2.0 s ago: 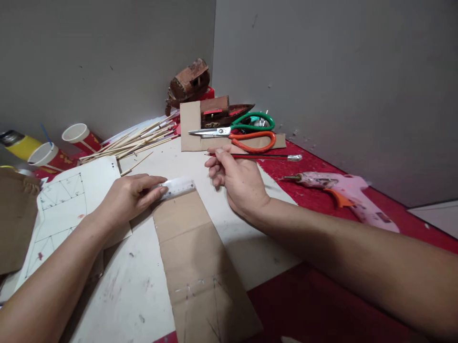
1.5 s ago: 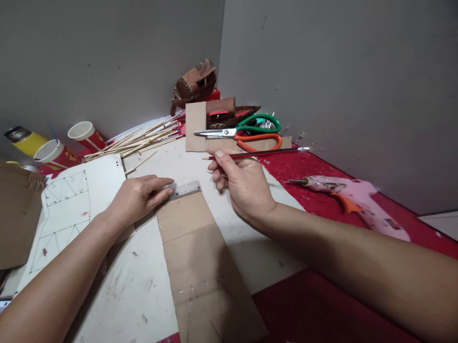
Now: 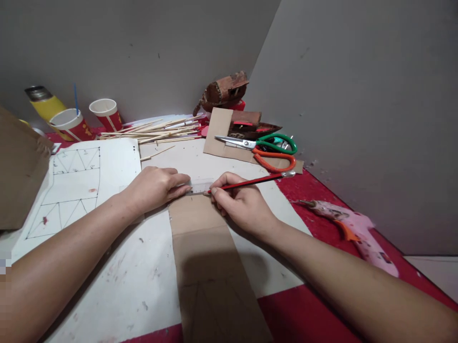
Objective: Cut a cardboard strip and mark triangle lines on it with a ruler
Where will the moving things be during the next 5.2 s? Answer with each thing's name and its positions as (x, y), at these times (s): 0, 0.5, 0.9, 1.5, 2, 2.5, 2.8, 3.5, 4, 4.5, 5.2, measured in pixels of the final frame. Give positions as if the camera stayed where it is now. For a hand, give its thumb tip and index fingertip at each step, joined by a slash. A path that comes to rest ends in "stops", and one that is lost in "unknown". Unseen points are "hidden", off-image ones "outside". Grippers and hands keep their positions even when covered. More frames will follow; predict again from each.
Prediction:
clear plastic ruler: (195, 187) (195, 187) (194, 187) (195, 187) (196, 187) (196, 188) (195, 188) (195, 187) (196, 187) (196, 187) (192, 173)
red and black pencil: (249, 183) (248, 186) (245, 186) (244, 188) (245, 190) (245, 187) (245, 186) (245, 187) (245, 186) (245, 185) (280, 173)
left hand: (189, 187)/(186, 185) (189, 188)/(185, 186) (189, 188)/(185, 187) (189, 188)/(184, 186) (189, 188)/(182, 188) (189, 188)/(183, 187) (189, 188)/(182, 188) (189, 189)/(182, 188) (189, 189)/(182, 187) (189, 189)/(182, 188) (183, 174)/(182, 169)
right hand: (211, 191)/(215, 194) (210, 192)/(213, 195) (210, 193)/(212, 197) (209, 194)/(211, 199) (210, 194)/(212, 199) (211, 194)/(213, 200) (210, 193)/(213, 200) (210, 194)/(213, 199) (209, 194)/(213, 199) (209, 195)/(213, 200) (233, 167)/(233, 172)

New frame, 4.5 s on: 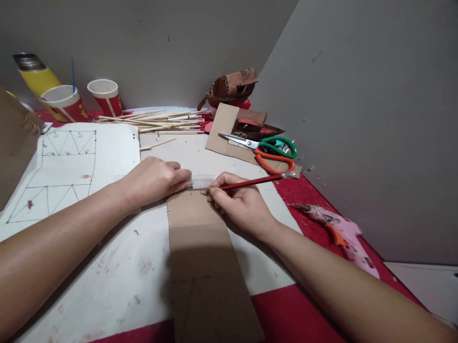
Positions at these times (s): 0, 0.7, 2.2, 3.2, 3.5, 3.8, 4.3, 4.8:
clear plastic ruler: (195, 182) (193, 167) (170, 181) (164, 185) (167, 189) (164, 186) (164, 182) (165, 187)
red and black pencil: (248, 183) (285, 173) (276, 179) (259, 212) (252, 209) (250, 210) stops
left hand: (189, 183)/(181, 181) (185, 167)/(183, 162) (163, 184)/(152, 182) (155, 184)/(148, 188) (157, 185)/(151, 189) (162, 188)/(152, 188) (151, 179)/(151, 187) (159, 181)/(148, 190)
right hand: (210, 191)/(213, 196) (238, 163)/(237, 169) (228, 180)/(230, 177) (206, 211)/(201, 215) (205, 212)/(197, 217) (206, 214)/(198, 219) stops

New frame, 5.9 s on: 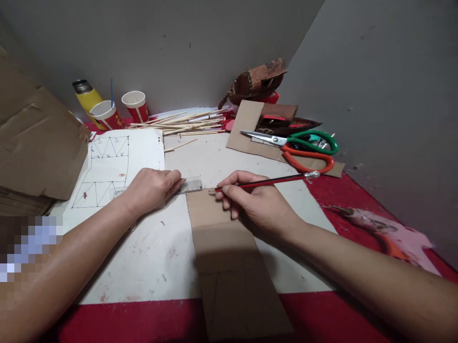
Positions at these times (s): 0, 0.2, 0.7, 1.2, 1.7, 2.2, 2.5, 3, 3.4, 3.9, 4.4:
red and black pencil: (263, 183) (253, 192) (252, 192) (248, 192) (248, 190) (248, 189) (249, 189) (256, 186) (259, 183) stops
right hand: (219, 190)/(219, 192) (215, 193)/(212, 195) (215, 193)/(210, 195) (213, 193)/(208, 195) (212, 192)/(210, 197) (212, 194)/(211, 198) (212, 194)/(211, 198) (213, 191)/(215, 193) (216, 187)/(218, 189) stops

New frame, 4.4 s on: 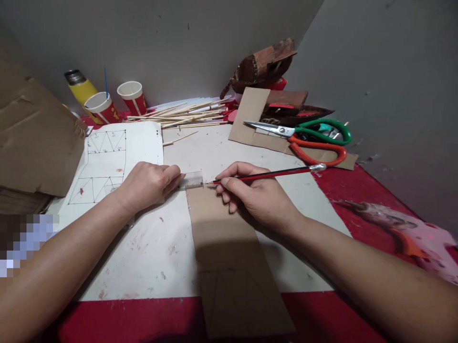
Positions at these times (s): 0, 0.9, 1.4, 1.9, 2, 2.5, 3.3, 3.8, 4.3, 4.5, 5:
clear plastic ruler: (186, 181) (186, 181) (186, 181) (186, 181) (187, 181) (186, 181) (185, 180) (185, 178) (185, 179) (185, 179) (207, 187)
red and black pencil: (265, 175) (264, 177) (263, 178) (254, 182) (253, 181) (251, 181) (250, 179) (250, 179) (249, 179) (252, 177) (279, 200)
left hand: (178, 175)/(169, 185) (175, 176)/(169, 186) (172, 176)/(168, 186) (176, 176)/(168, 186) (176, 176)/(168, 186) (179, 177)/(169, 184) (180, 173)/(170, 182) (179, 173)/(171, 181) (179, 173)/(170, 181) (179, 174)/(171, 181) (200, 183)/(192, 189)
right hand: (219, 182)/(218, 183) (216, 183)/(217, 183) (215, 185)/(216, 185) (213, 186)/(212, 189) (213, 187)/(211, 190) (211, 186)/(211, 192) (212, 187)/(213, 192) (211, 187)/(212, 191) (212, 187)/(211, 190) (211, 184)/(211, 187) unknown

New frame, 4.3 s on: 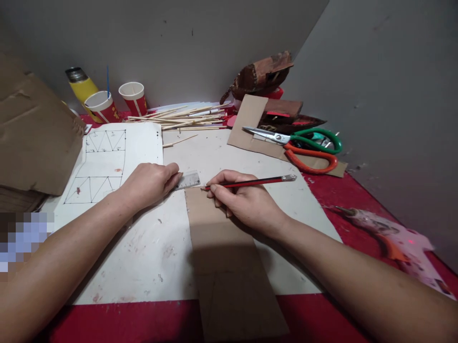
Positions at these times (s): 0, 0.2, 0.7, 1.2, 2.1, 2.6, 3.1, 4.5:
clear plastic ruler: (184, 181) (184, 181) (207, 190) (208, 193) (208, 199) (219, 185) (231, 193) (195, 246)
red and black pencil: (248, 183) (251, 181) (277, 204) (314, 237) (354, 249) (343, 195) (351, 173) (241, 209)
left hand: (179, 175)/(169, 182) (178, 175)/(170, 182) (200, 185)/(191, 191) (253, 232)/(244, 189) unknown

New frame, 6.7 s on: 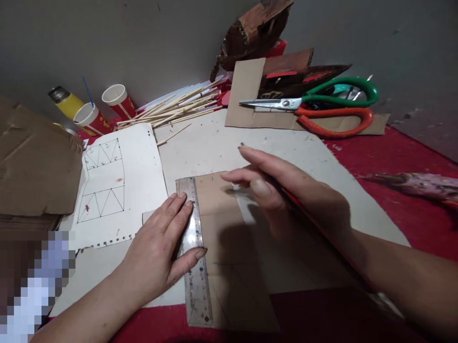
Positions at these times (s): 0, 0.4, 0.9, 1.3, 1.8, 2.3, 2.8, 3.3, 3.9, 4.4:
red and black pencil: (315, 227) (332, 184) (309, 181) (308, 183) (281, 192) (266, 198) (262, 202) (261, 213) (268, 218) (305, 189)
right hand: (249, 183)/(229, 149) (247, 157)/(227, 166) (240, 163)/(223, 168) (238, 163)/(221, 169) (216, 198)/(212, 203) (212, 203)/(212, 213) (210, 206)/(209, 214) (211, 208)/(212, 219) (214, 211)/(212, 220) (225, 187)/(223, 190)

